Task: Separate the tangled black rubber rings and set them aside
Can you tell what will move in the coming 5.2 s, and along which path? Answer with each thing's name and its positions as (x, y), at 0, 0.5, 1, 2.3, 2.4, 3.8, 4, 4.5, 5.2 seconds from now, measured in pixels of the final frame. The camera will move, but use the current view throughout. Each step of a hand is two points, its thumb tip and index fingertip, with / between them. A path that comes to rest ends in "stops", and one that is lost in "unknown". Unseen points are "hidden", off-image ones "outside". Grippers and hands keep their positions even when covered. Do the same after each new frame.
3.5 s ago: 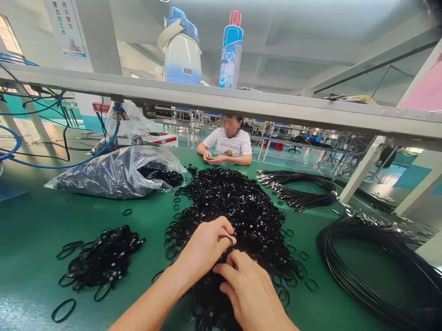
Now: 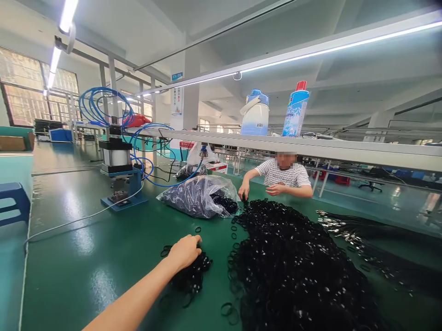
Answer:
bunch of tangled black rubber rings: (198, 248) (194, 229) (295, 297) (297, 287) (304, 294) (306, 289) (301, 285) (310, 292) (309, 294)
black rubber ring: hidden hidden hidden hidden hidden (353, 296) (351, 291) (338, 297) (342, 314)
left hand: (204, 247)/(202, 242) (195, 224)/(197, 220) (300, 261)/(314, 285) (308, 258)/(319, 275) (310, 259)/(325, 281) (330, 275)/(320, 300) (326, 276)/(317, 296) (344, 300)/(339, 304) (338, 299)/(330, 310)

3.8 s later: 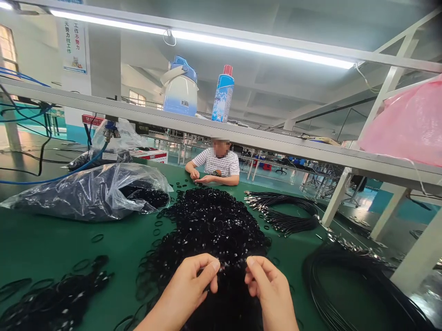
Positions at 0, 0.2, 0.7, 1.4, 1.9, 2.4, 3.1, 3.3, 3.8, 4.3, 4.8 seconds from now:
bunch of tangled black rubber rings: (204, 279) (201, 276) (207, 280) (207, 282) (202, 277) (207, 280) (204, 288) (206, 289) (205, 279) (203, 273) (205, 278)
black rubber ring: (243, 266) (242, 262) (230, 273) (233, 286) hidden hidden hidden hidden hidden hidden hidden
black rubber ring: hidden hidden hidden hidden (239, 272) (229, 278) hidden hidden hidden hidden hidden
black rubber ring: hidden hidden hidden hidden hidden hidden (219, 272) (223, 273) (225, 277) (239, 278) (230, 283)
left hand: (225, 256)/(216, 283) (223, 258)/(215, 279) (232, 275)/(231, 279) (229, 275)/(222, 288) (226, 269)/(220, 293) (227, 276)/(226, 290) (224, 263)/(221, 282) (226, 265)/(224, 283) (228, 275)/(223, 285) (225, 268)/(220, 284) (227, 275)/(225, 285)
right hand: (248, 256)/(245, 270) (248, 256)/(243, 265) (233, 268)/(232, 279) (236, 265)/(234, 282) (242, 261)/(238, 277) (231, 268)/(230, 282) (233, 275)/(239, 261) (230, 280)/(233, 267) (230, 278)/(227, 281) (233, 271)/(232, 278) (225, 284)/(234, 274)

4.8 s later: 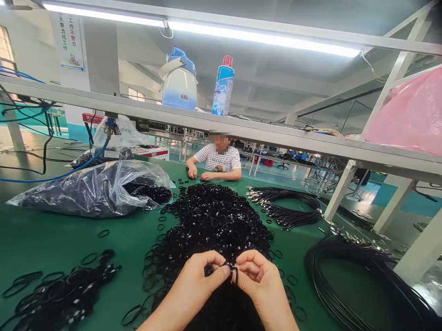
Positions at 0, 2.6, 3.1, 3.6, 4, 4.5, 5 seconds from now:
bunch of tangled black rubber rings: (209, 269) hidden hidden (214, 271) (216, 266) (211, 265) (221, 279)

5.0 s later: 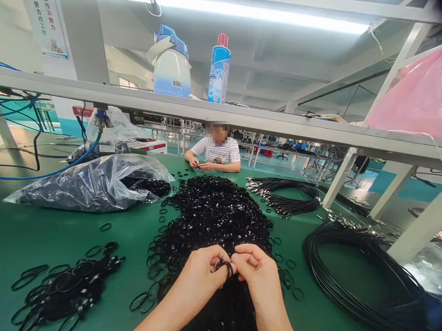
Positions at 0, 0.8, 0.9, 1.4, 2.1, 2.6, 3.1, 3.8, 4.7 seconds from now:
bunch of tangled black rubber rings: (222, 268) (217, 259) (219, 262) (217, 259) (217, 260) (208, 262) (214, 263) (217, 257) (216, 263)
left hand: (231, 265)/(232, 273) (224, 256)/(226, 261) (225, 256)/(227, 261) (225, 253)/(226, 260) (224, 256)/(225, 262) (222, 244)/(222, 257) (228, 252)/(226, 259) (226, 255)/(229, 252) (223, 238)/(228, 253)
right hand: (232, 254)/(235, 250) (236, 253)/(232, 248) (231, 257)/(229, 250) (244, 253)/(239, 251) (240, 252)/(235, 252) (243, 252)/(238, 253) (232, 259)/(225, 257) (228, 259)/(221, 255) (228, 254)/(226, 260)

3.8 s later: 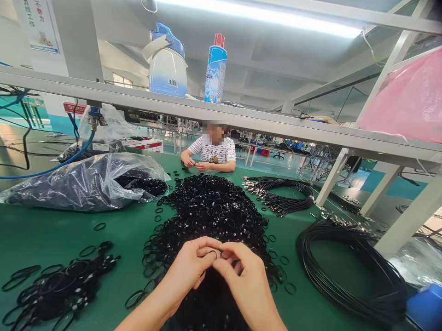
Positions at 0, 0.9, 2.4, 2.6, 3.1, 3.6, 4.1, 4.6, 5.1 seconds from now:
bunch of tangled black rubber rings: (212, 255) (211, 260) (190, 269) (194, 262) (209, 259) (210, 251) (213, 250) (212, 265) (204, 253)
black rubber ring: hidden hidden hidden hidden hidden hidden hidden (214, 265) (229, 256)
left hand: (221, 252)/(224, 249) (218, 235)/(222, 251) (213, 238)/(212, 251) (208, 235)/(211, 238) (215, 240)/(219, 240) (216, 246)/(214, 239) (218, 245)/(219, 241) (210, 231)/(225, 237) (221, 252)/(224, 248)
right hand: (223, 256)/(216, 252) (223, 251)/(220, 257) (239, 250)/(232, 255) (231, 253)/(224, 250) (225, 256)/(219, 250) (233, 248)/(230, 241) (244, 250)/(231, 245) (218, 265)/(209, 263) (235, 256)/(226, 251)

